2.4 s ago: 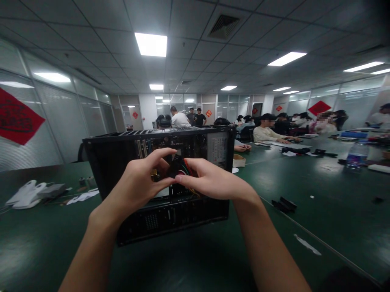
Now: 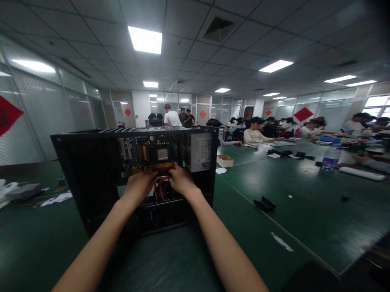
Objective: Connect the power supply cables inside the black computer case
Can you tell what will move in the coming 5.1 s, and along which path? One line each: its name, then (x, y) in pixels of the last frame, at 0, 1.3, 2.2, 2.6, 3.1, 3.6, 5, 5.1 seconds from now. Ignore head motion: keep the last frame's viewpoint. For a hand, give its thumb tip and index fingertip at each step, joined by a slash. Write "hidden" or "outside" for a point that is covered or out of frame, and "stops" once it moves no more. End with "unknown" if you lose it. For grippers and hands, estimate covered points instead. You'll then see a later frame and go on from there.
left hand: (155, 177)/(158, 174) (156, 183)/(159, 181) (155, 182)/(157, 182) (156, 180)/(157, 181) (157, 173)/(157, 175) (166, 184)/(164, 193) (163, 188)/(160, 195) (163, 188)/(160, 194)

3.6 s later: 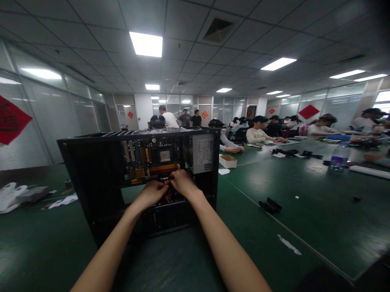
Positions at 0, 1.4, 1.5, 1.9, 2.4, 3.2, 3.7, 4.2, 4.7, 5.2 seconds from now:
left hand: (169, 186)/(167, 195) (166, 190)/(164, 197) (166, 190)/(163, 196) (165, 189)/(162, 194) (161, 182)/(164, 184) stops

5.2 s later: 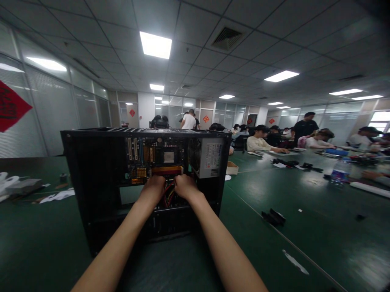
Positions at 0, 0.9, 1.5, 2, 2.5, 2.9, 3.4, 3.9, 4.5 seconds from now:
black computer case: (149, 187) (149, 187) (149, 187) (149, 187) (149, 187) (149, 187) (149, 187) (154, 196) (152, 194)
multicolored power cable bundle: (169, 192) (170, 193) (169, 193) (169, 194) (169, 193) (171, 194) (176, 199) (180, 204) (180, 204)
left hand: (163, 183)/(164, 186) (163, 184)/(164, 185) (162, 183)/(163, 186) (163, 182)/(164, 186) (162, 182)/(162, 185) (162, 182)/(162, 185) (164, 183)/(164, 187) (164, 201)/(161, 209) (162, 215)/(164, 208)
right hand: (177, 185)/(176, 185) (177, 185)/(175, 186) (178, 185)/(176, 186) (177, 183)/(176, 185) (176, 182)/(176, 185) (175, 181)/(176, 184) (179, 186)/(184, 192) (190, 209)/(195, 206) (193, 210)/(194, 205)

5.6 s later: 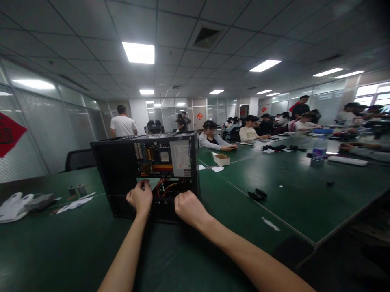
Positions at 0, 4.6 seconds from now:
black computer case: (149, 180) (141, 193)
right hand: (179, 202)/(179, 203) (124, 246)/(130, 236)

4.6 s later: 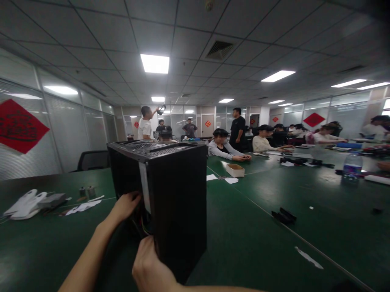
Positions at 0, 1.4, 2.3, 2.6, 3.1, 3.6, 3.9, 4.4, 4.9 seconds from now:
black computer case: (157, 203) (169, 196) stops
multicolored power cable bundle: (143, 221) (143, 221) (181, 197) (180, 198) (184, 185) (200, 188) (196, 183) (189, 179) (184, 177)
right hand: (133, 264)/(140, 251) (209, 209)/(213, 206) (184, 210)/(180, 208) (184, 198)/(178, 198) (181, 168)/(183, 186) (192, 161)/(199, 177) (189, 164)/(193, 179) (184, 167)/(187, 181) (182, 167)/(181, 176)

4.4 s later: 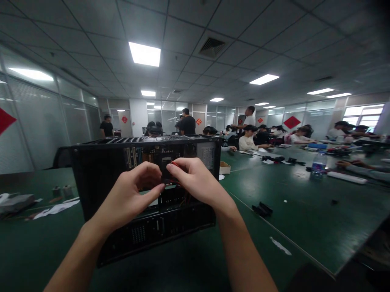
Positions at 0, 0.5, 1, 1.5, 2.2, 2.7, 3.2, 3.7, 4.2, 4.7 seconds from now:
multicolored power cable bundle: (172, 178) (167, 176) (167, 175) (163, 175) (160, 175) (160, 175) (157, 178) (161, 179) (173, 185) (165, 184)
left hand: (166, 188)/(162, 179) (170, 186)/(162, 174) (168, 183)/(163, 159) (165, 185)/(163, 163) (160, 185)/(160, 165) (160, 187)/(160, 165) (161, 188)/(162, 165) (162, 187)/(163, 165) (159, 177)/(161, 171) (155, 176)/(158, 169)
right hand: (166, 166)/(170, 180) (165, 166)/(164, 175) (164, 180)/(156, 172) (164, 182)/(152, 174) (163, 182)/(146, 170) (160, 184)/(160, 148) (161, 184)/(152, 154) (162, 184)/(150, 157) (165, 169)/(159, 155) (170, 175)/(158, 159)

